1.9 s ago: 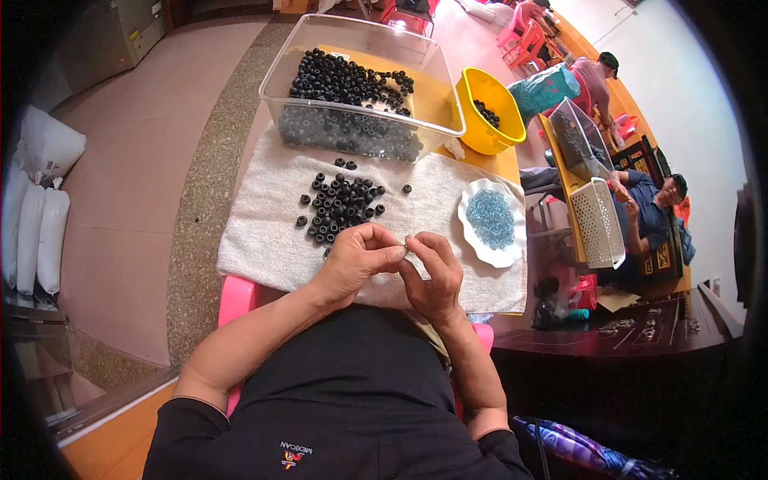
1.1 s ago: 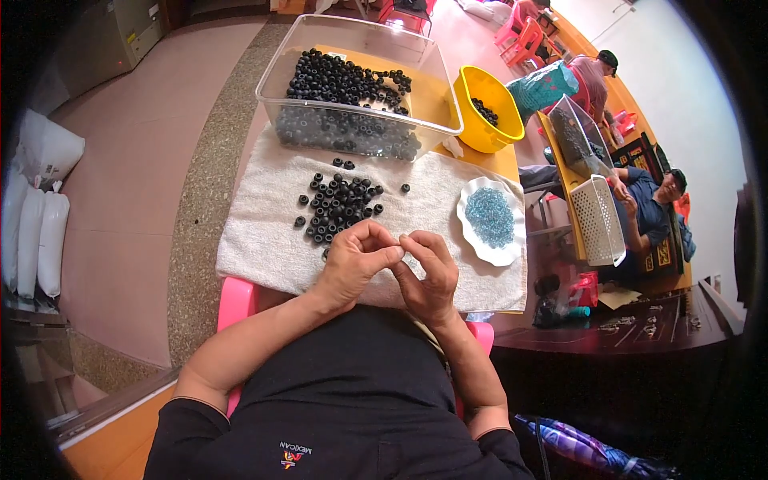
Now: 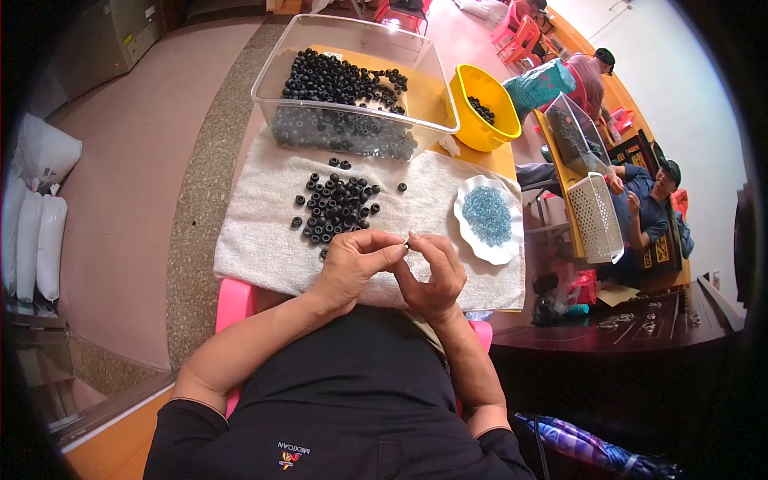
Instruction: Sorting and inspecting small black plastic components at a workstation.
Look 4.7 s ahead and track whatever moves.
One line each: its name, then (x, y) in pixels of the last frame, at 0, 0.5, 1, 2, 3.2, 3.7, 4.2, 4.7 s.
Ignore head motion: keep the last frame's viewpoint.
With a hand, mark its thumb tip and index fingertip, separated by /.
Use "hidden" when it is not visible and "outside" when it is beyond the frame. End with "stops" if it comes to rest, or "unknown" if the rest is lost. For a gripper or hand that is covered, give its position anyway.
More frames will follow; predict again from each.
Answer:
black plastic ring component: (407, 246) (405, 252) (448, 211) hidden hidden hidden hidden hidden
black plastic ring component: hidden hidden hidden hidden hidden (377, 203) (401, 235) (405, 235)
left hand: (398, 250)/(403, 244) (402, 257)/(403, 252) (397, 243)/(396, 240) (424, 287)/(422, 284) (429, 310)/(428, 302) (427, 296)/(426, 291) (393, 237)/(406, 235) (393, 238)/(397, 234)
right hand: (398, 253)/(415, 236) (397, 259)/(409, 244) (446, 217)/(450, 204) (382, 209)/(374, 195) (383, 218)/(376, 211) (388, 209)/(381, 200) (407, 237)/(401, 229) (406, 242)/(410, 236)

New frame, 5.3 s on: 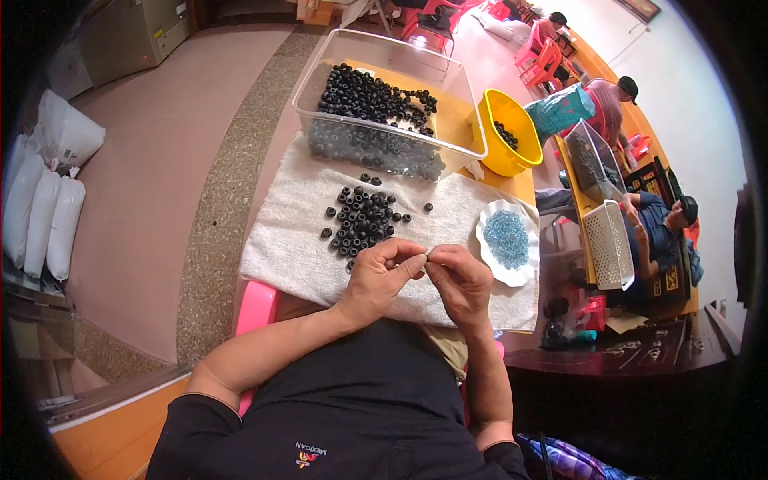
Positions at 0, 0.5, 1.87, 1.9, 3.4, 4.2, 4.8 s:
black plastic ring component: (427, 257) (420, 254) hidden hidden (434, 275) stops
left hand: (422, 260)/(424, 254) (417, 250)/(419, 248) (416, 252)/(415, 249) (416, 252)/(414, 248) (425, 273)/(430, 271) stops
right hand: (430, 265)/(430, 257) (434, 262)/(436, 254) (441, 281)/(439, 269) (440, 284)/(437, 274) (435, 276)/(437, 272) stops

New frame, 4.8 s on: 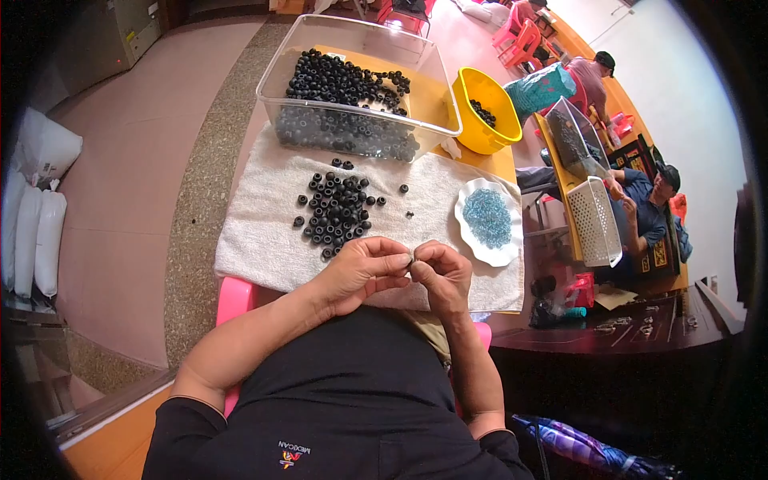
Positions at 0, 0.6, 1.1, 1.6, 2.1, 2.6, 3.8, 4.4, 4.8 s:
tiny dark plastic insert: (409, 214) (409, 214) (409, 214) (409, 214) (409, 214) (409, 214) hidden hidden (408, 243)
left hand: (403, 256)/(407, 254) (405, 258)/(409, 256) (404, 255)/(405, 257) (400, 250)/(403, 249) (394, 243)/(397, 242) (404, 255)/(404, 254) (397, 249)/(397, 248) (400, 253)/(409, 249) (401, 253)/(407, 253)
right hand: (413, 264)/(417, 261) (415, 263)/(420, 257) (412, 266)/(419, 260) (414, 264)/(422, 258) (411, 265)/(417, 259) (413, 262)/(419, 255) (417, 216)/(412, 207) (408, 246)/(405, 237) (414, 254)/(412, 246)

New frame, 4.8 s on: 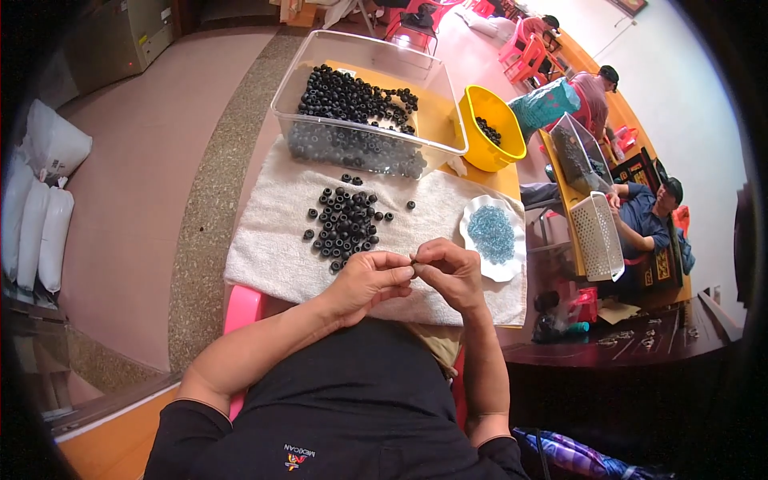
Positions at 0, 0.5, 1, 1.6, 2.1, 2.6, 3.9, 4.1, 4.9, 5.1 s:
black plastic ring component: (414, 263) (415, 273) (418, 271) (415, 274) (413, 271) (408, 263) (407, 261) (429, 252) hidden hidden
left hand: (407, 268)/(413, 267) (410, 273)/(415, 271) (410, 270)/(414, 267) (409, 275)/(412, 270) (409, 276)/(410, 271) (401, 262)/(402, 259) (402, 261)/(403, 259) (402, 262)/(403, 260) (407, 267)/(407, 267) (418, 285)/(418, 282)
right hand: (420, 268)/(418, 260) (421, 276)/(419, 270) (424, 275)/(423, 272) (419, 279)/(418, 275) (416, 278)/(414, 273) (415, 268)/(416, 258) (403, 269)/(414, 252) (424, 258)/(433, 245) (477, 187)/(478, 175) (433, 216)/(434, 204)

